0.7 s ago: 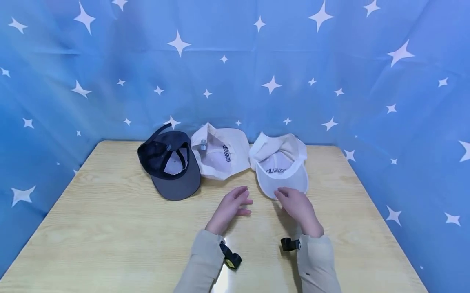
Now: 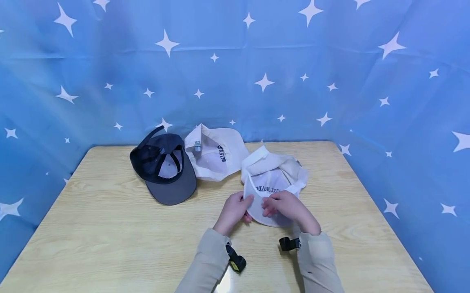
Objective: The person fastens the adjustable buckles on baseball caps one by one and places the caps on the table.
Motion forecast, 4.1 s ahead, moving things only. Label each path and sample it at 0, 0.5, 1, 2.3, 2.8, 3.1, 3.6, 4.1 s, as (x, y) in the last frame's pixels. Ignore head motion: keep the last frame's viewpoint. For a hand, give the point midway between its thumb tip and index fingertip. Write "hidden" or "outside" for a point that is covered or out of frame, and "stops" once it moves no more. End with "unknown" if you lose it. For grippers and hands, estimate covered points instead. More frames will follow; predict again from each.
white baseball cap: (273, 184) (274, 185) (273, 181) (281, 163) (283, 155) (277, 168) (266, 193) (265, 193)
left hand: (259, 197) (259, 199) (258, 197) (249, 185) (245, 184) (249, 186) (251, 193) (248, 192)
right hand: (270, 202) (284, 188) (309, 180) (302, 181) (301, 181) unknown

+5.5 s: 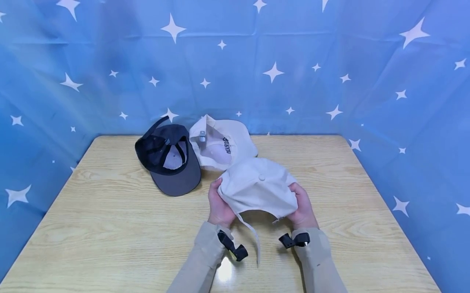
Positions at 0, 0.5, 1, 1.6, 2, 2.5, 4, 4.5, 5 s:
white baseball cap: (258, 187) (255, 182) (263, 178) (268, 172) (267, 170) (261, 170) (265, 170) (262, 166) (262, 166)
left hand: (235, 174) (235, 172) (237, 170) (263, 189) (280, 207) (270, 198) (263, 211) (265, 189) (266, 189)
right hand: (290, 186) (283, 186) (291, 180) (296, 173) (294, 168) (283, 182) (281, 186) (269, 192) (265, 190)

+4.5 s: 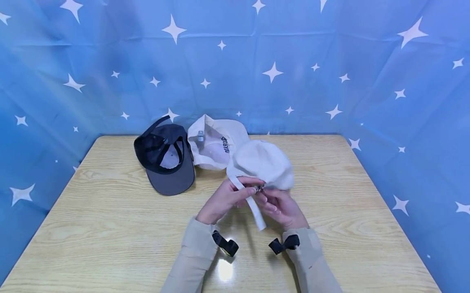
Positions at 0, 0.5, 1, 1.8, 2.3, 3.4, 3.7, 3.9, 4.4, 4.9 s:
left hand: (264, 187) (265, 187) (267, 190) (261, 195) (267, 203) (257, 183) (253, 177) (250, 174) (248, 171) (253, 173)
right hand: (268, 190) (265, 189) (267, 193) (272, 186) (283, 183) (263, 182) (270, 184) (272, 184) (271, 183) (272, 177)

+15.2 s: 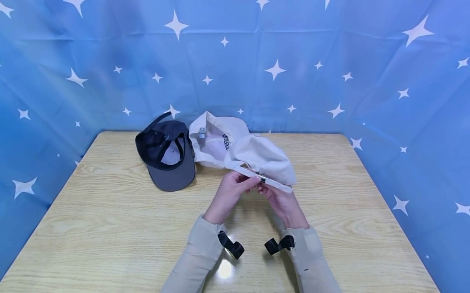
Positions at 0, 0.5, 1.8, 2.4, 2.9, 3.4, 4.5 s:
white baseball cap: (261, 159) (259, 159) (259, 161) (260, 161) (278, 164) (282, 167) (283, 162)
left hand: (264, 179) (263, 178) (254, 172) (253, 172) (257, 173) (262, 175) (264, 162)
right hand: (268, 179) (265, 179) (267, 179) (282, 171) (312, 170) (315, 169) (315, 167)

